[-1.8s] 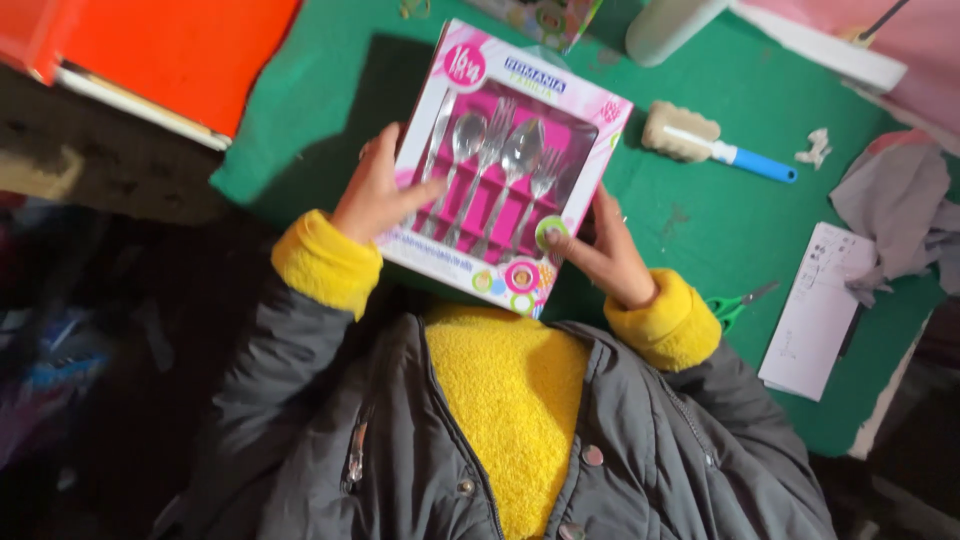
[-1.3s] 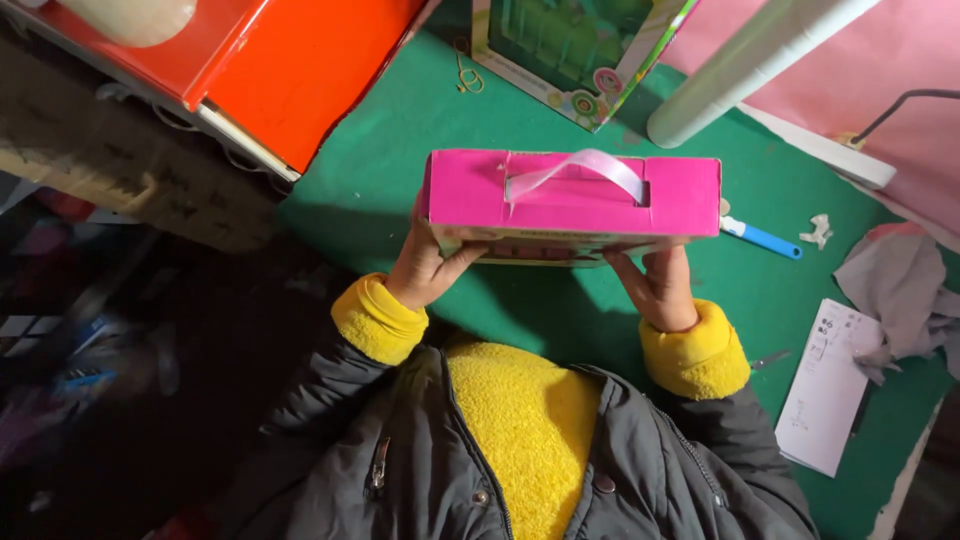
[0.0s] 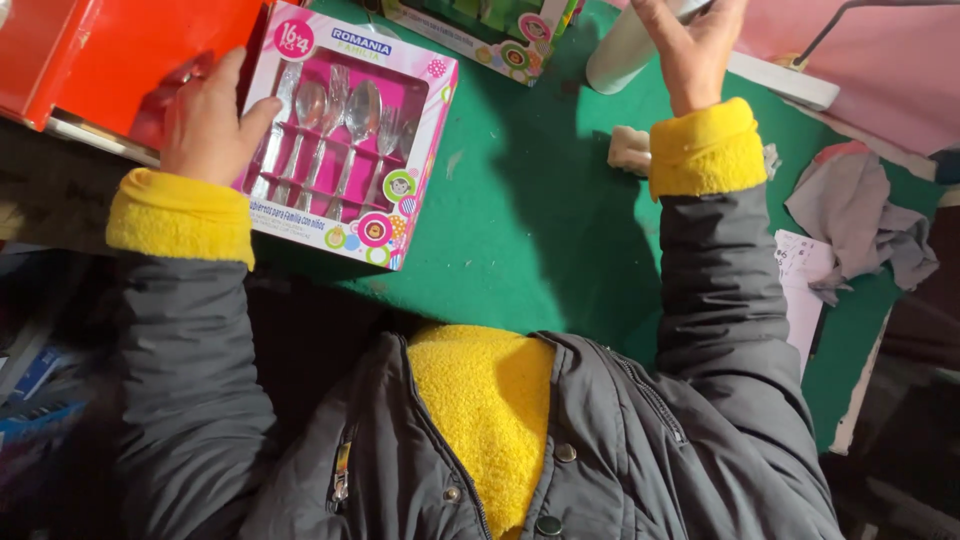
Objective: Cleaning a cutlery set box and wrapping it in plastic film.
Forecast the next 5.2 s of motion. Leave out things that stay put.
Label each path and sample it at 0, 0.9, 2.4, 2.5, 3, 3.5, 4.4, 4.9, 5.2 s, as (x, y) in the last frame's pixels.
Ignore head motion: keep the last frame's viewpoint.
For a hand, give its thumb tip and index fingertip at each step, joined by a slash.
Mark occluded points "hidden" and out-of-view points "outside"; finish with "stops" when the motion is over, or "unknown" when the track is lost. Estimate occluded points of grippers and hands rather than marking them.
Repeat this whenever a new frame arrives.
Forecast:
pink cutlery set box: (342, 135) (318, 187) stops
sponge brush with blue handle: (638, 152) (638, 152) (638, 152) (638, 152) (670, 166) stops
roll of plastic film: (653, 27) (621, 265) (576, 275) (576, 273) (577, 274) (546, 262) (529, 259) (541, 259) (550, 261)
green-handled scissors: hidden hidden (743, 293) (748, 295) (732, 291) (710, 287) stops
left hand: (278, 104)/(249, 55) (475, 276)/(463, 209) (448, 298)/(464, 247) (448, 298)/(464, 246) (454, 297)/(469, 247) (447, 284)/(457, 231) (455, 244)/(455, 246) (458, 241)/(455, 241) (468, 236)/(456, 239)
right hand: (643, 15)/outside (617, 282)/(603, 242) (712, 319)/(723, 292) (727, 317)/(737, 290) (678, 192)/(676, 162) (708, 211)/(721, 178) (597, 280)/(601, 266) (596, 282)/(600, 270) (573, 277)/(577, 261)

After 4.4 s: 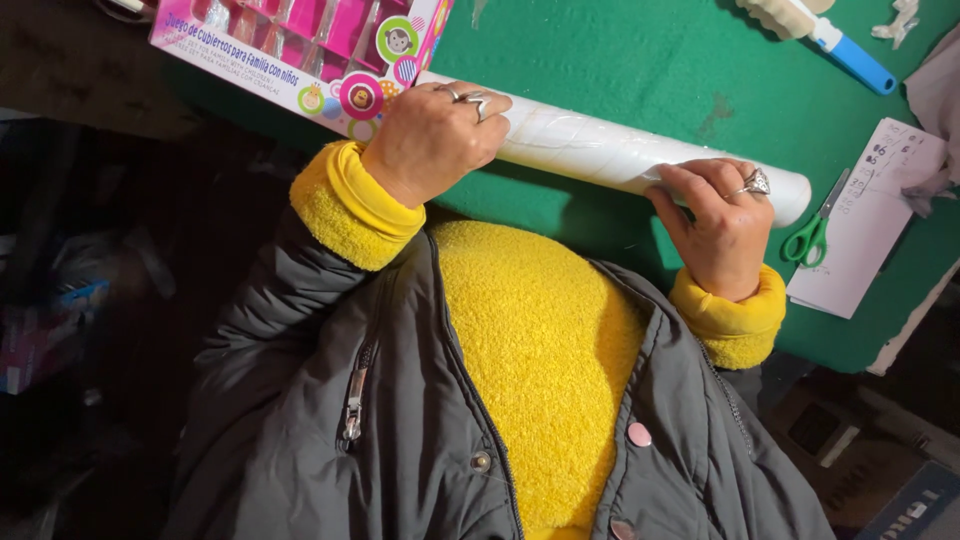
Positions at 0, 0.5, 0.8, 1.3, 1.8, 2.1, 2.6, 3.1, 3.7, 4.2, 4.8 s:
roll of plastic film: (612, 150) (613, 154) (616, 156) (611, 162) (596, 167) (591, 172) (595, 179) (584, 179) (562, 167) (573, 203) (579, 141)
left hand: (486, 122)/(485, 124) (489, 119)/(486, 118) (503, 112)/(487, 115) (510, 127)/(498, 116) (518, 129)/(524, 126) (512, 128)/(519, 128) (503, 137)/(504, 137) (482, 132)/(479, 129) (456, 103)/(451, 99) (430, 143)/(429, 132) outside
right hand: (653, 191)/(665, 174) (652, 193)/(663, 178) (626, 184)/(637, 163) (575, 150)/(573, 137) (587, 157)/(581, 137) (649, 165)/(648, 158) (690, 176)/(688, 168) (704, 175)/(705, 170) (732, 182)/(733, 184) (734, 236)/(729, 227) (757, 69)/(758, 70)

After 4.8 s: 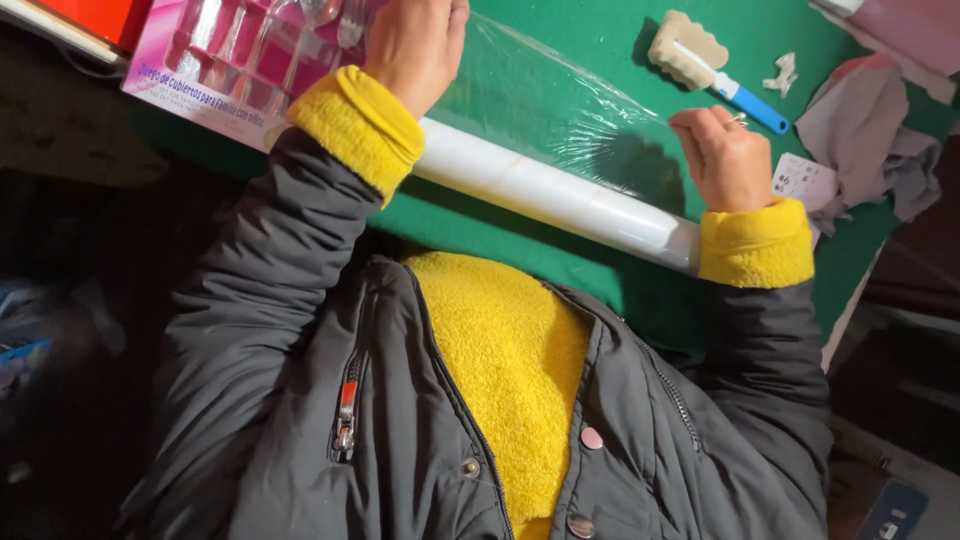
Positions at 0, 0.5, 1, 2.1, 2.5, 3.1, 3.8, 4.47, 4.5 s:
roll of plastic film: (537, 189) (546, 179) (551, 180) (536, 193) (535, 204) (534, 232) stops
left hand: outside/(455, 2) (460, 13)/(459, 2) (486, 80)/(478, 28) (535, 224)/(534, 155) (505, 215)/(532, 173) (503, 250)/(535, 208) (511, 249)/(547, 207) (513, 260)/(549, 211) (513, 259)/(548, 211)
right hand: (677, 125)/(678, 126) (652, 128)/(657, 122) (610, 138)/(590, 95) (546, 155)/(523, 103) (546, 153)/(524, 102) (548, 149)/(527, 99) (555, 131)/(542, 67) (490, 120)/(472, 48) (490, 114)/(474, 41)

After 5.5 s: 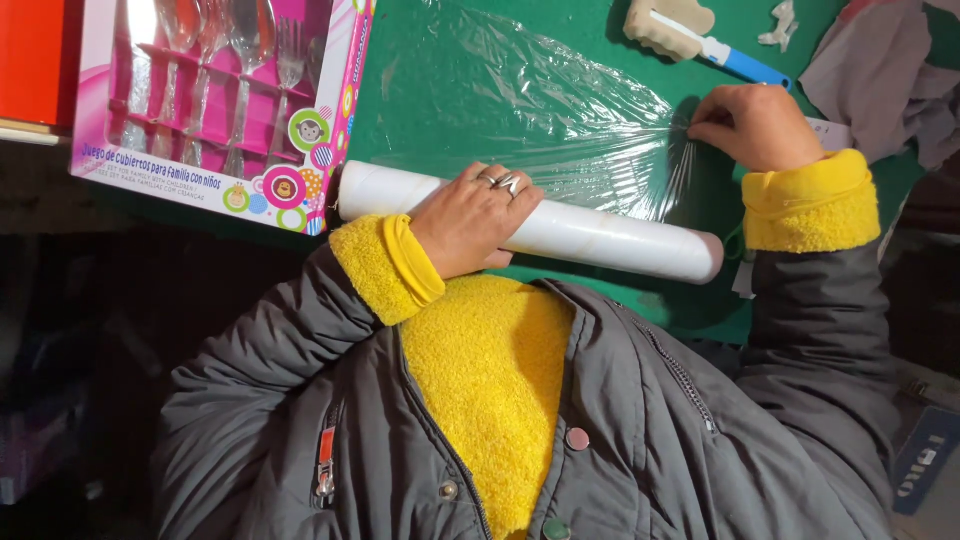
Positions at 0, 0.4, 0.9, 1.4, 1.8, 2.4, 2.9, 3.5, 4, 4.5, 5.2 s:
roll of plastic film: (528, 224) (527, 223) (525, 222) (515, 230) (515, 234) (511, 230) (513, 235) stops
left hand: (504, 259)/(530, 198) (503, 259)/(529, 198) (496, 258)/(520, 199) (501, 266)/(516, 218) (496, 251)/(516, 217) (500, 237)/(518, 214) (506, 271)/(525, 220) (504, 275)/(519, 225) (505, 276)/(526, 219) stops
right hand: (697, 132)/(702, 117) (621, 144)/(607, 88) (527, 185)/(483, 118) (513, 166)/(476, 110) (512, 162)/(476, 107) (515, 145)/(478, 88) (516, 131)/(492, 33) (437, 99)/(407, 17) (590, 91)/(563, 29) (612, 164)/(610, 88) (683, 108)/(692, 94)

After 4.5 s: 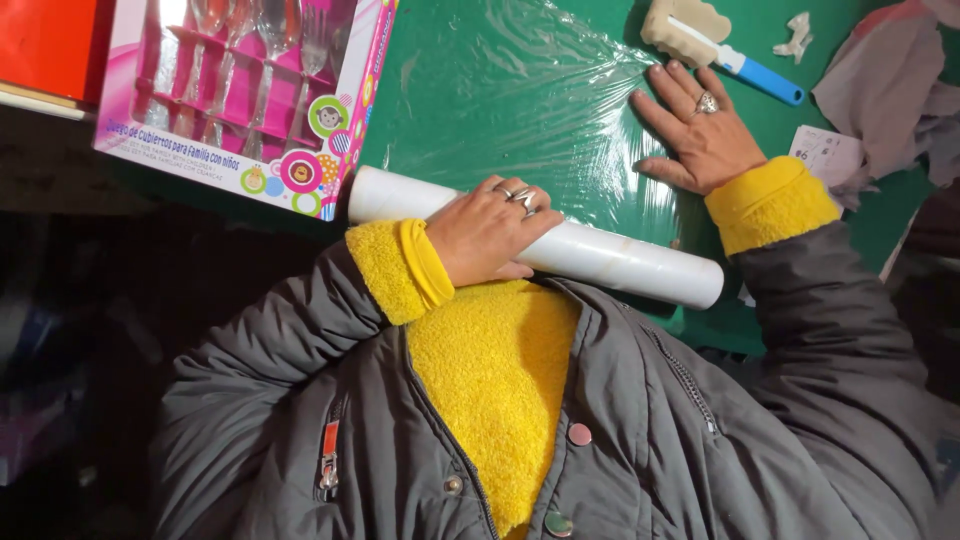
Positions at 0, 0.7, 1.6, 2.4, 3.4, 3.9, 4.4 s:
pink cutlery set box: (245, 78) (245, 78) (245, 78) (245, 78) (248, 63) (252, 64) (261, 65)
left hand: (525, 273)/(552, 217) (522, 276)/(550, 219) (528, 279)/(555, 222) (190, 168)/(145, 147) (177, 121)/(125, 103) (185, 134)/(169, 112) (192, 148)/(172, 113)
right hand: (637, 168)/(638, 92) (710, 115)/(721, 101) (592, 219)/(562, 151) (590, 223)/(555, 158) stops

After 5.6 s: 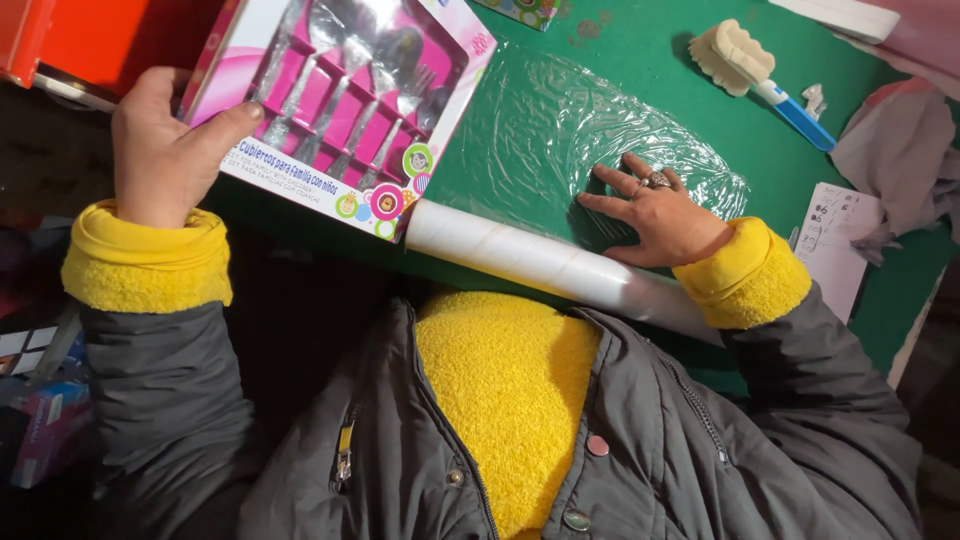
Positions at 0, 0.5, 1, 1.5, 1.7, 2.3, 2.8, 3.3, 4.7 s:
pink cutlery set box: (342, 93) (432, 84) (625, 144) (611, 155) (600, 148) (591, 120) stops
roll of plastic film: (567, 273) (567, 273) (567, 273) (567, 273) (567, 273) (561, 243) (556, 241) (551, 246) (541, 268)
left hand: (252, 107)/(219, 92) (344, 121)/(286, 60) (509, 177)/(539, 164) (506, 192)/(528, 196) (505, 199)/(522, 200) (470, 227)/(431, 152) (418, 204)/(397, 199) (402, 223)/(386, 218) (383, 258)/(371, 243)
right hand: (614, 263)/(582, 200) (609, 232)/(604, 162) (764, 126)/(695, 127) (707, 161)/(680, 130) (698, 152)/(679, 128) (719, 176)/(763, 121) (701, 251)/(730, 228) (691, 267)/(714, 241) (685, 305)/(715, 261)

